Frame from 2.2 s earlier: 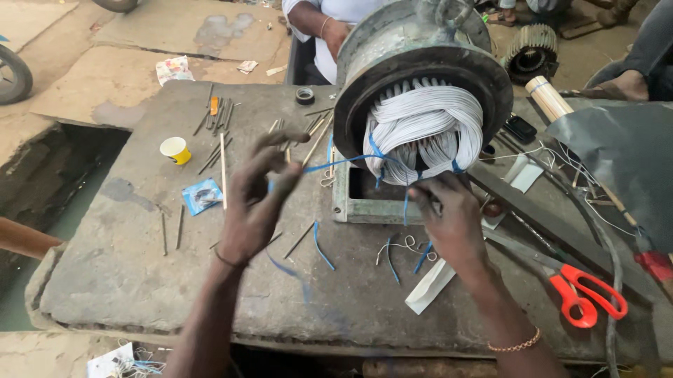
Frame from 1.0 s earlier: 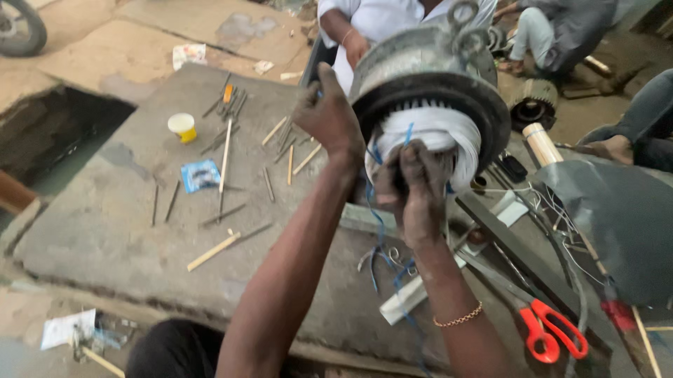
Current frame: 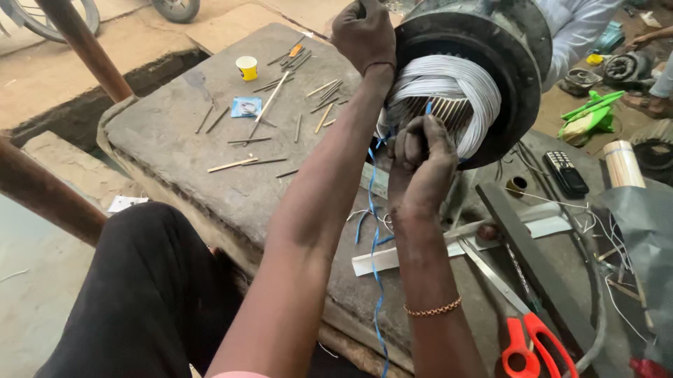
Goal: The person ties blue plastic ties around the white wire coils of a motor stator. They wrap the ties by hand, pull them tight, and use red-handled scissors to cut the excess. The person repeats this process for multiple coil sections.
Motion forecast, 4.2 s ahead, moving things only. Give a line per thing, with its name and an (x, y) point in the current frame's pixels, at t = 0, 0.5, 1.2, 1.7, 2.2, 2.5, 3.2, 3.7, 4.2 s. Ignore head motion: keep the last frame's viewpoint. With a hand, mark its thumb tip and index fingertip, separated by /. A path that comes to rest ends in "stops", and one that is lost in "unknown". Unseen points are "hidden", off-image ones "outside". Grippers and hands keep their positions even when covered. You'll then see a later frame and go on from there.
long blue plastic tie: (373, 173) (351, 203) (309, 259) (374, 371) (381, 309) (370, 239) (386, 248) (378, 241) (391, 229)
right hand: (434, 121)/(418, 135) (564, 279)/(543, 274) outside (400, 370)/(390, 352) (461, 206)/(454, 206) (436, 126)/(443, 115) (426, 138)/(426, 122) (449, 121)/(439, 121) (451, 104)/(428, 110)

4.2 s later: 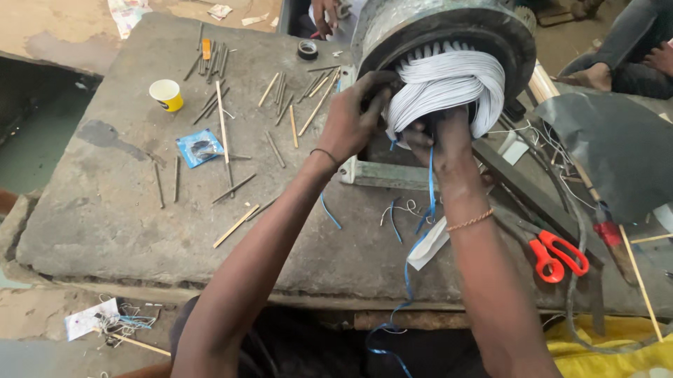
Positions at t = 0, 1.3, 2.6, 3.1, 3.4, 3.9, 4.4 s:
long blue plastic tie: (429, 215) (417, 209) (416, 206) (401, 226) (411, 204) (379, 180) (359, 223)
left hand: (387, 93)/(393, 76) (392, 121)/(392, 109) (371, 107)/(378, 112) (371, 119)/(383, 119) (392, 179)/(399, 176) (372, 209)/(370, 195) (334, 142)/(336, 144)
right hand: (443, 83)/(421, 94) (439, 141)/(430, 137) (397, 138)/(408, 121) (408, 168)/(411, 169) (420, 231)/(398, 242) (393, 131)/(390, 129) (394, 174)/(383, 179)

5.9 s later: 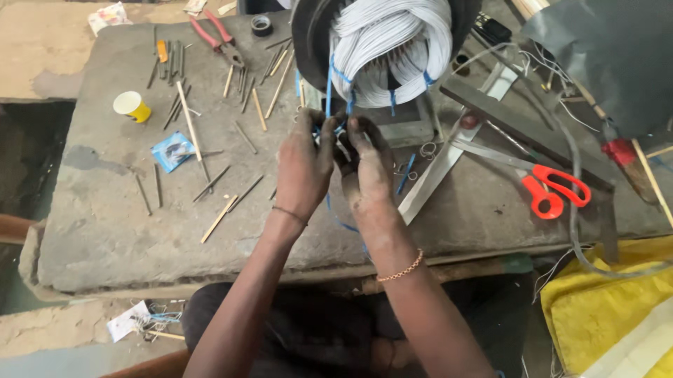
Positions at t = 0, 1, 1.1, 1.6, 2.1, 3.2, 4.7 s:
long blue plastic tie: (329, 118) (336, 123) (324, 174) (322, 172) (352, 146) (370, 164) (346, 86)
left hand: (333, 123)/(326, 121) (339, 115)/(329, 115) (336, 105)/(324, 111) (299, 90)/(281, 80) (235, 33)/(266, 61) (295, 40)/(303, 38) (345, 98)/(327, 95)
right hand: (355, 125)/(351, 121) (352, 107)/(342, 107) (354, 100)/(350, 102) (408, 89)/(402, 88) (378, 66)/(369, 58) (377, 54)/(363, 64) (410, 149)/(396, 130)

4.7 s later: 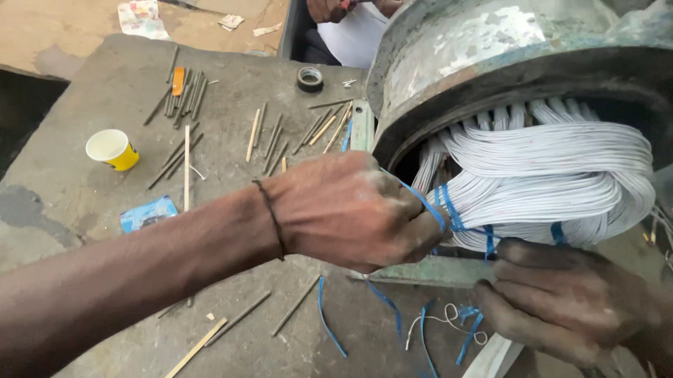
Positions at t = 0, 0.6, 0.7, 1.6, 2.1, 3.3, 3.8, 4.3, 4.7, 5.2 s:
long blue plastic tie: (421, 205) (378, 292) (372, 296) (433, 355) (430, 364) (430, 363) (415, 356) (407, 349) (410, 365) (392, 363)
left hand: (423, 231)/(394, 214) (397, 219)/(381, 206) (392, 216)/(377, 207) (434, 226)/(425, 215) (436, 221)/(413, 212) (426, 229)/(442, 232) (457, 245)/(453, 233) (411, 217)/(395, 218) (439, 248)/(408, 259) (420, 222)/(390, 222)
right hand: (498, 322)/(483, 287) (467, 303)/(457, 279) (447, 304)/(447, 290) (467, 174)/(453, 158) (408, 159)/(393, 154) (461, 235)/(453, 213) (480, 255)/(497, 240) (501, 286)/(501, 252) (506, 265)/(483, 269) (465, 266)/(478, 269)

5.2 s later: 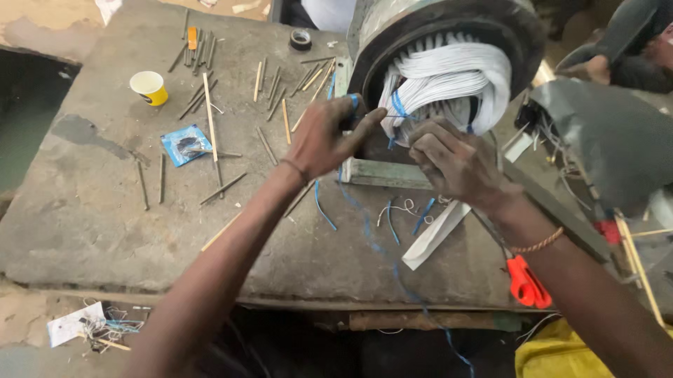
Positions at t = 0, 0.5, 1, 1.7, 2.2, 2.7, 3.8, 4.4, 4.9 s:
long blue plastic tie: (365, 220) (382, 217) (389, 216) (417, 212) (415, 214) (402, 229) (391, 227) (392, 233) (394, 235)
left hand: (381, 121)/(363, 129) (387, 132)/(380, 122) (382, 119)/(371, 107) (386, 114)/(390, 104) (395, 139)/(404, 123) (391, 126)/(393, 116) (404, 136)/(404, 130) (399, 138)/(400, 130) (386, 140)/(379, 133)
right hand: (412, 154)/(418, 153) (396, 111)/(391, 94) (387, 101)/(386, 90) (438, 123)/(442, 111) (434, 133)/(439, 105) (397, 129)/(401, 115) (415, 140)/(427, 127) (418, 138)/(423, 121) (445, 153)/(445, 136)

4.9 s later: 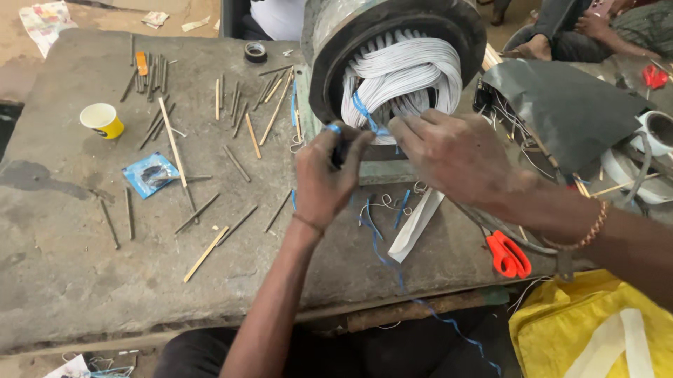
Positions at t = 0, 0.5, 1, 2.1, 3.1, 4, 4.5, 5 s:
long blue plastic tie: (375, 231) (361, 245) (355, 251) (369, 276) (339, 287) (385, 231) (387, 233) (346, 282)
red-handled scissors: (496, 239) (496, 239) (496, 239) (478, 261) (436, 252) (402, 181) (378, 158) (470, 275)
left hand: (353, 139)/(345, 134) (333, 148)/(327, 155) (306, 144)/(298, 152) (344, 173)/(346, 177) (316, 198)/(318, 200) (318, 123)/(316, 115) (310, 123)/(316, 119) (298, 210)/(267, 199)
right hand: (411, 145)/(409, 128) (360, 143)/(358, 137) (385, 179)/(383, 156) (501, 283)/(480, 246) (459, 270)/(422, 231) (430, 193)/(396, 184) (393, 172)/(367, 165) (485, 299)/(482, 262)

